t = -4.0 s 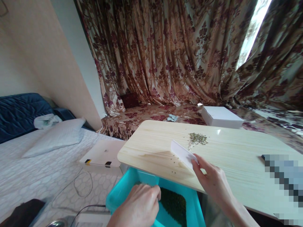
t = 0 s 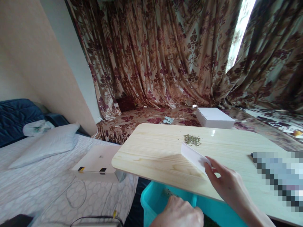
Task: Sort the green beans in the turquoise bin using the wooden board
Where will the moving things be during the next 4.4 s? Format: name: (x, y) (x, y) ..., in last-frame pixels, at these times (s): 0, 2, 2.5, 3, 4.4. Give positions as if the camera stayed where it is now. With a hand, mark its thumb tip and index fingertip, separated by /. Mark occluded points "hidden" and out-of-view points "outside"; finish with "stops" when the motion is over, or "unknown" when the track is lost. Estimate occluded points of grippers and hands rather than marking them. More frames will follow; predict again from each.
white plastic card: (195, 158) (203, 151) (221, 158) (234, 171) (230, 169)
turquoise divided bin: (192, 211) hidden hidden (183, 223) (178, 219)
pile of green beans and white grains: (192, 140) (191, 139) (190, 145) stops
right hand: (207, 163)/(200, 160) (219, 159)/(209, 155) (235, 165)/(229, 163) (247, 170)/(248, 171) (243, 169)/(243, 169)

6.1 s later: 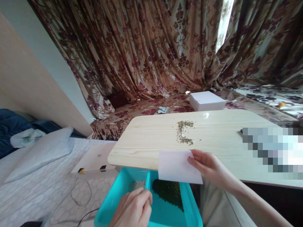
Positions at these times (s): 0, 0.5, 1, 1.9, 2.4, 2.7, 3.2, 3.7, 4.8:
white plastic card: (179, 166) (217, 142) (216, 142) (212, 145) (212, 147) (205, 146) (208, 155) (210, 137) (207, 143)
turquoise divided bin: (148, 201) (176, 201) (177, 202) (176, 202) (174, 200) stops
left hand: (145, 199)/(151, 207) (172, 200)/(178, 206) (172, 199)/(179, 206) (172, 199)/(177, 206) (170, 199)/(177, 204) (169, 198)/(175, 204) (166, 197)/(172, 203) stops
right hand: (188, 157)/(191, 160) (227, 141)/(229, 141) (225, 141)/(225, 141) (222, 142)/(222, 143) (223, 143)/(222, 143) (213, 141)/(217, 147) (219, 152)/(220, 152) (220, 135)/(219, 136) (215, 139)/(218, 143)

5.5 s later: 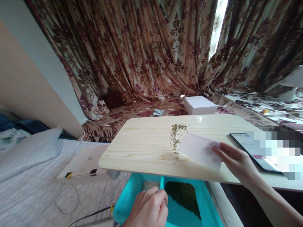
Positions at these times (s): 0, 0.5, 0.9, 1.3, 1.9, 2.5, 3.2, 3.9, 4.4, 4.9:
white plastic card: (201, 151) (200, 152) (200, 152) (197, 152) (199, 153) (195, 153) (195, 153) (184, 151) (204, 155) (202, 148)
turquoise divided bin: (163, 204) (163, 205) (162, 205) (162, 204) (161, 202) (160, 203) (159, 203) (156, 204) (159, 204) (165, 203)
left hand: (159, 200)/(166, 208) (160, 201)/(166, 209) (159, 201)/(166, 209) (159, 201)/(165, 209) (157, 200)/(163, 207) (156, 199)/(163, 207) (156, 199)/(162, 207) (152, 200)/(159, 209) (155, 204)/(162, 210) (161, 205)/(168, 210)

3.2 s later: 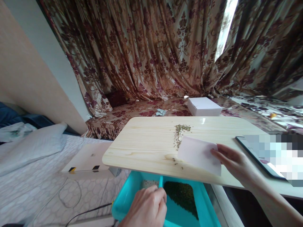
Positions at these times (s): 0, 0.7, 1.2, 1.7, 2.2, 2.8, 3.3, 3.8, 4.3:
white plastic card: (200, 155) (188, 152) (209, 157) (207, 150) (200, 148) (202, 152) (196, 150) (195, 152) (197, 156)
left hand: (158, 198)/(165, 207) (155, 199)/(162, 209) (157, 203)/(164, 210) (163, 205)/(170, 210) (163, 202)/(169, 209) (161, 201)/(167, 208) (160, 200)/(166, 207) (159, 200)/(166, 209) (158, 198)/(164, 208)
right hand: (208, 149)/(208, 153) (195, 147)/(198, 153) (219, 155)/(221, 155) (217, 148)/(217, 148) (209, 144)/(208, 147) (211, 149)/(213, 149) (205, 146)/(206, 149) (203, 148)/(206, 152) (208, 153)/(209, 153)

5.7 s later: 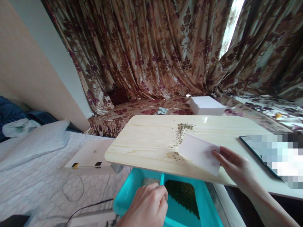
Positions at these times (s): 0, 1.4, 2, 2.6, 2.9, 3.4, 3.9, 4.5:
white plastic card: (199, 153) (199, 160) (199, 155) (188, 155) (191, 168) (198, 145) (189, 145) (190, 140)
turquoise divided bin: (162, 200) (160, 199) (161, 199) (154, 199) (154, 200) (156, 198) stops
pile of green beans and white grains: (182, 132) (182, 132) (182, 132) (182, 132) (182, 132) (183, 129) (184, 127) (183, 125)
left hand: (159, 195)/(166, 204) (158, 194)/(164, 202) (158, 194)/(165, 203) (151, 194)/(157, 203) (150, 194)/(157, 203) (152, 195)/(159, 203) stops
right hand: (209, 151)/(212, 153) (211, 157)/(212, 157) (210, 154)/(210, 153) (196, 151)/(198, 156) (202, 161)/(204, 163) (206, 143)/(207, 144) (199, 143)/(201, 147) (197, 138)/(198, 141)

